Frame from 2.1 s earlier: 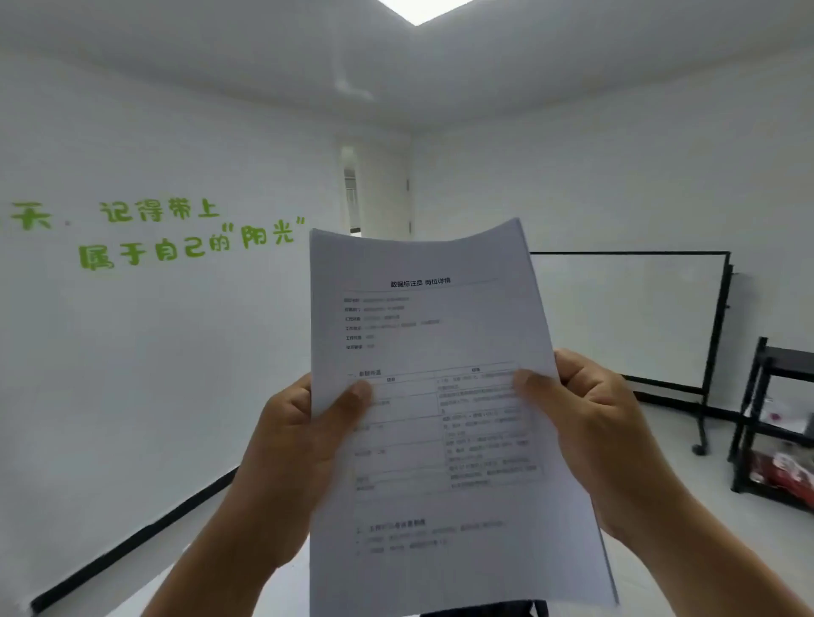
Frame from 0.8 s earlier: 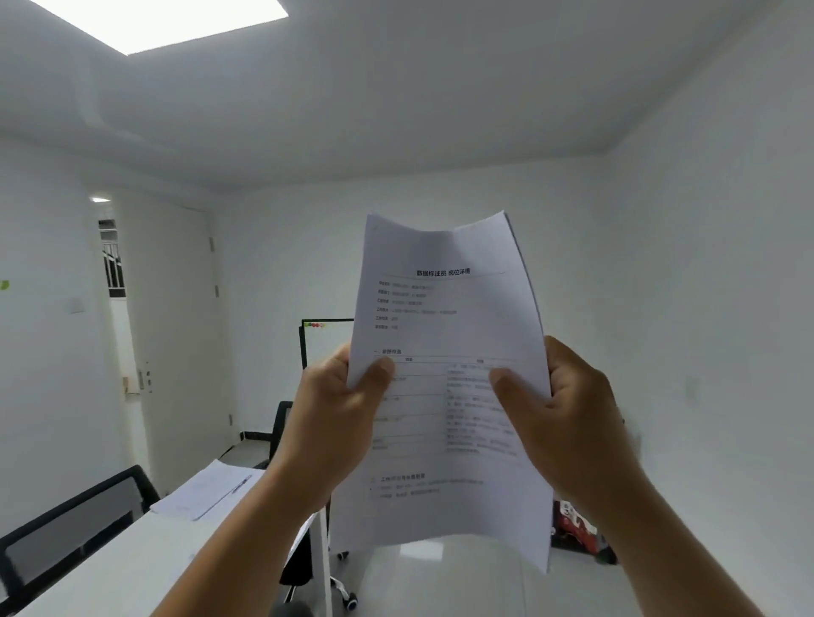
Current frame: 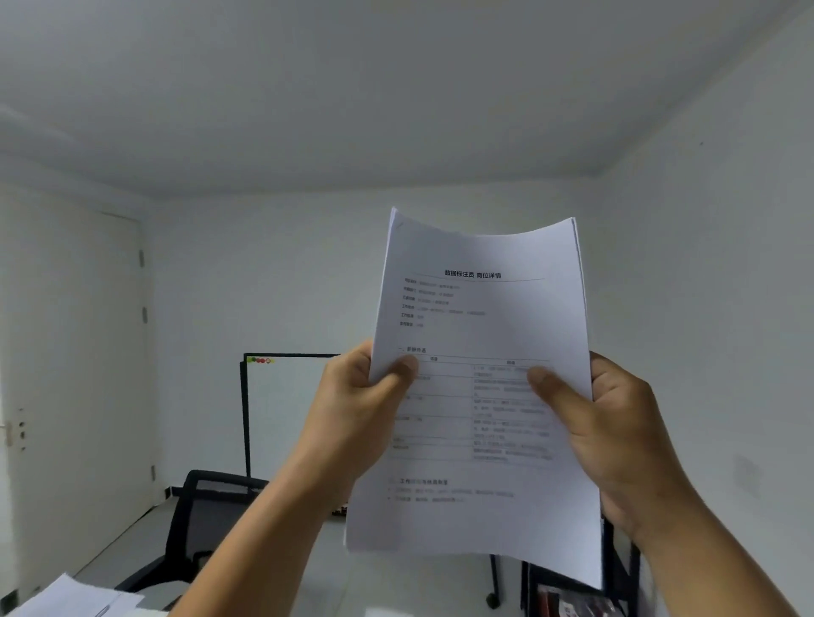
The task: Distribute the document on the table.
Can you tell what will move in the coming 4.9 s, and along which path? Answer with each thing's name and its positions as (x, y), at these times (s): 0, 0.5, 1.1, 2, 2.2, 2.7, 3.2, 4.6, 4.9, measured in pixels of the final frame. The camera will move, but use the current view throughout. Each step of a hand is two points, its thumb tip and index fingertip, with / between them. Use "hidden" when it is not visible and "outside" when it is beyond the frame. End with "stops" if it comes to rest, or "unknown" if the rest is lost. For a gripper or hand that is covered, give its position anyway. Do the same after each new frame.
stapled printed document: (477, 394) (467, 347) (418, 325) (379, 319) (361, 313) (312, 307) (264, 311) (76, 324) (31, 333)
left hand: (402, 357)/(428, 355) (425, 331)/(436, 328) (395, 316)/(402, 315) (362, 314)/(367, 314) (345, 310)/(350, 309) (296, 305)/(301, 305) (249, 308)/(253, 307) (64, 321)/(68, 319) (23, 330)/(26, 329)
right hand: (539, 363)/(534, 356) (501, 323)/(494, 321) (439, 313)/(434, 311) (392, 311)/(388, 312) (375, 306)/(371, 306) (324, 301)/(322, 300) (271, 304)/(270, 302) (77, 316)/(79, 314) (26, 324)/(29, 323)

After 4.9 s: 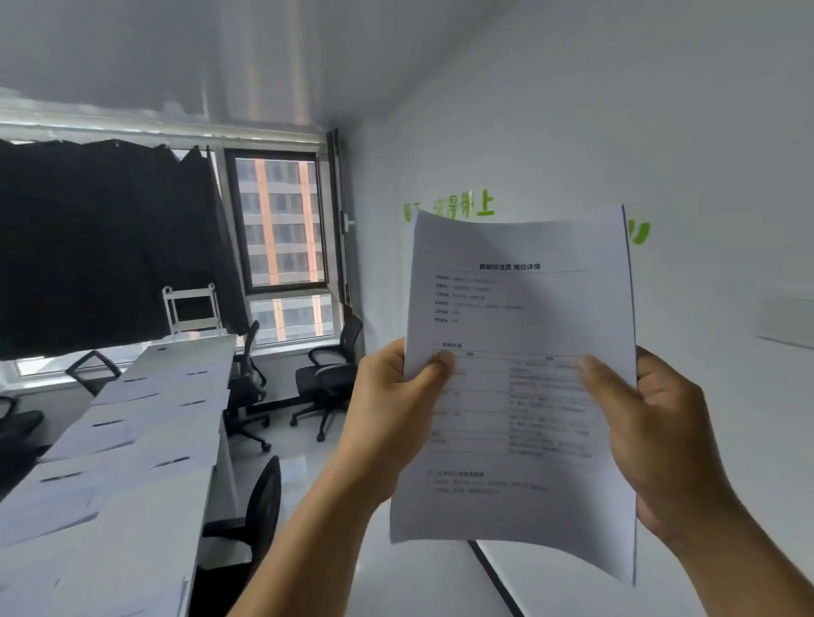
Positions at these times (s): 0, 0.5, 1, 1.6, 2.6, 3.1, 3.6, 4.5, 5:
stapled printed document: (519, 385) (406, 323) (377, 289) (357, 270) (268, 269) (243, 280) (204, 320) (170, 395) (176, 411)
left hand: (441, 356)/(456, 358) (355, 310)/(363, 308) (343, 285)/(350, 284) (326, 273)/(331, 272) (235, 282)/(239, 281) (208, 300)/(205, 300) (174, 341)/(173, 342) (149, 421)/(149, 419) (147, 440)/(146, 438)
right hand: (590, 355)/(577, 354) (436, 297)/(431, 294) (400, 274)/(395, 272) (365, 266)/(362, 263) (265, 273)/(262, 272) (228, 287)/(228, 286) (192, 326)/(193, 325) (161, 396)/(161, 396) (168, 414)/(173, 414)

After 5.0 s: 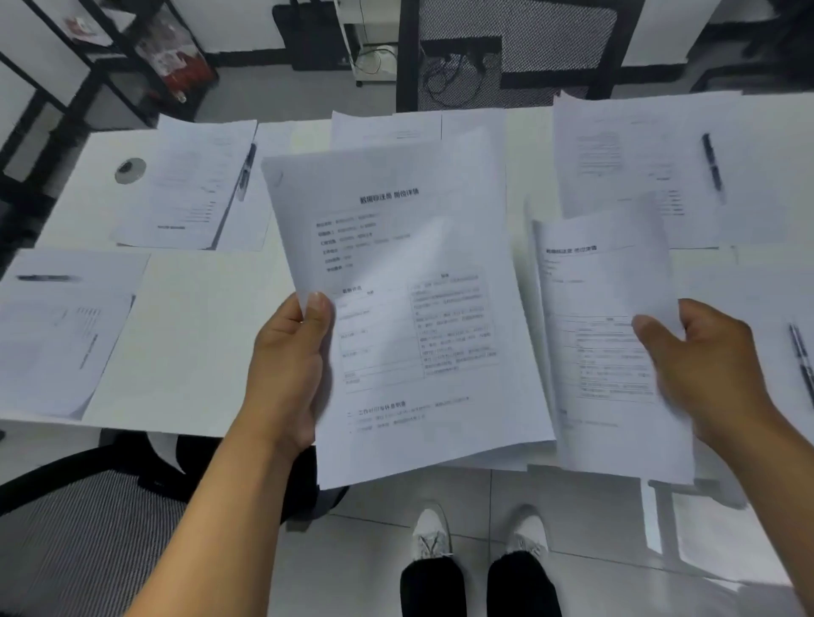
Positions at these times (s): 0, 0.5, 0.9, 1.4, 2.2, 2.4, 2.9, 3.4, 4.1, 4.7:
stapled printed document: (613, 341) (569, 360) (589, 371) (577, 361) (556, 344) stops
stapled printed document: (407, 309) (409, 334) (459, 347) (503, 322) hidden hidden hidden hidden hidden outside
left hand: (321, 296)/(346, 290) (318, 311)/(342, 309) (370, 306)/(392, 304) (395, 267)/(423, 268) outside unknown
right hand: (639, 313)/(638, 328) (590, 333)/(593, 349) (588, 325)/(603, 331) (644, 264)/(623, 325) unknown

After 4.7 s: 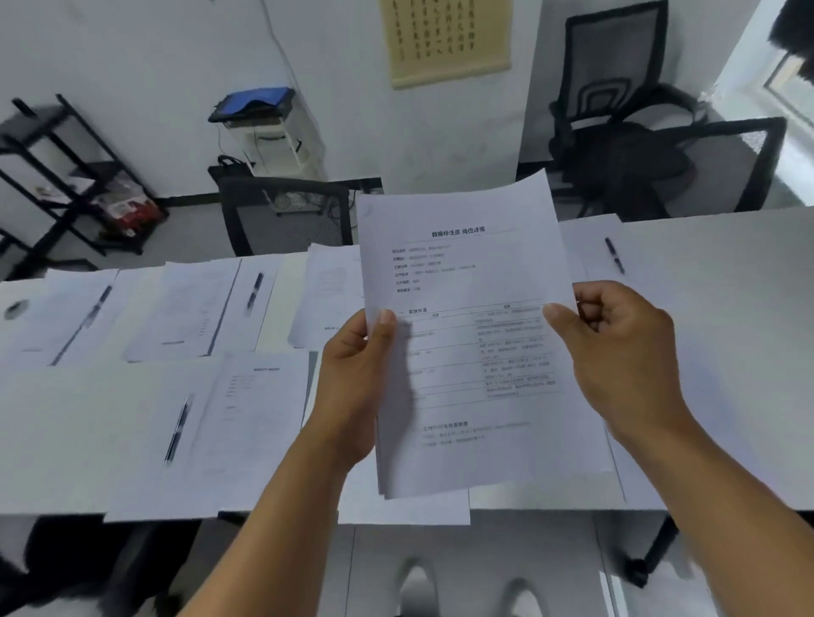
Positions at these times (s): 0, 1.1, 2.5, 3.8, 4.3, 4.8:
stapled printed document: (477, 337) (530, 431) (540, 442) (500, 442) stops
stapled printed document: hidden (390, 390) (418, 390) (698, 280) outside outside
left hand: (387, 307)/(410, 311) (319, 372)/(347, 383) (342, 365)/(367, 376) (552, 203)/(596, 227) outside outside
right hand: (549, 305)/(559, 307) (553, 404)/(558, 417) (549, 416)/(563, 417) outside outside outside

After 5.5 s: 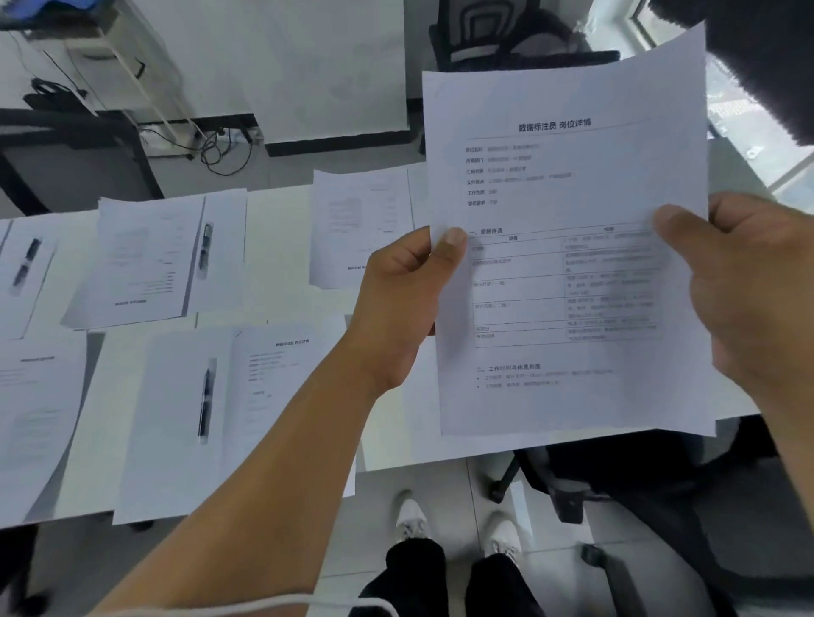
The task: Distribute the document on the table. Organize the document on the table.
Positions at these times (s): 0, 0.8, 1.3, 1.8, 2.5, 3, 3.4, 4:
stapled printed document: (570, 252) (571, 319) (557, 351) (539, 354) (538, 353) (539, 355) (539, 358) (549, 362)
left hand: (450, 234)/(465, 253) (489, 317)/(486, 342) (489, 347)/(473, 375) (473, 344)/(462, 368) (477, 339)/(464, 355) (477, 344)/(462, 359) (476, 343)/(460, 356) (486, 346)/(459, 323)
right hand: (658, 205)/(677, 242) (615, 282)/(636, 305) (597, 319)/(615, 337) (579, 328)/(606, 346) (577, 328)/(607, 344) (573, 333)/(597, 348) (578, 337)/(587, 333) (551, 351)/(556, 316)

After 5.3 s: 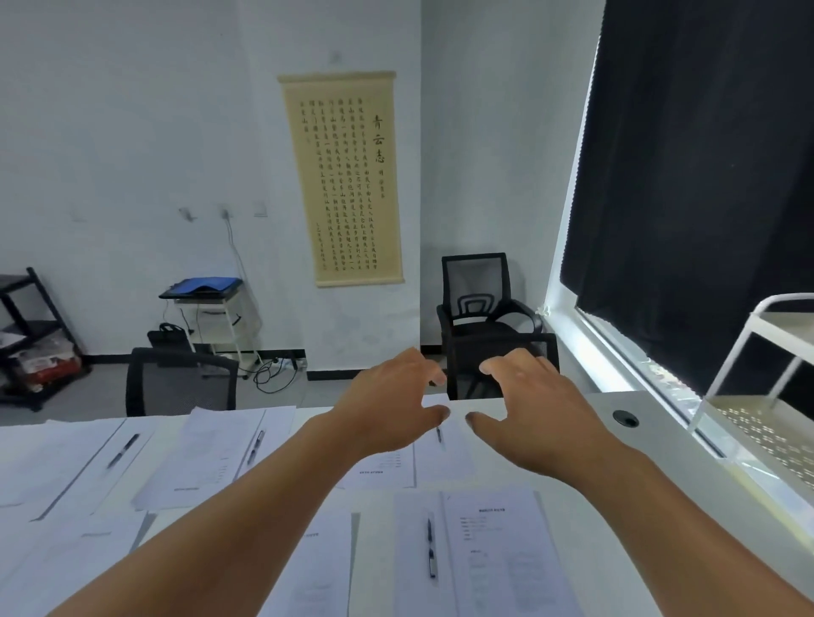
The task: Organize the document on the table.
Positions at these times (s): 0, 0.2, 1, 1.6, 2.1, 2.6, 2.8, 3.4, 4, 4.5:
left hand: (449, 404)/(442, 375) (456, 420)/(446, 368) (462, 549)/(454, 490) outside/(444, 550) outside/(446, 553) outside/(442, 557) outside/(443, 557) outside/(443, 548) (413, 604)/(406, 513) outside/(282, 535)
right hand: (463, 408)/(478, 363) (473, 420)/(485, 366) (503, 528)/(499, 464) (492, 609)/(484, 535) outside/(473, 544) outside/(476, 546) outside/(476, 546) outside/(475, 539) (436, 592)/(429, 512) (318, 606)/(319, 515)

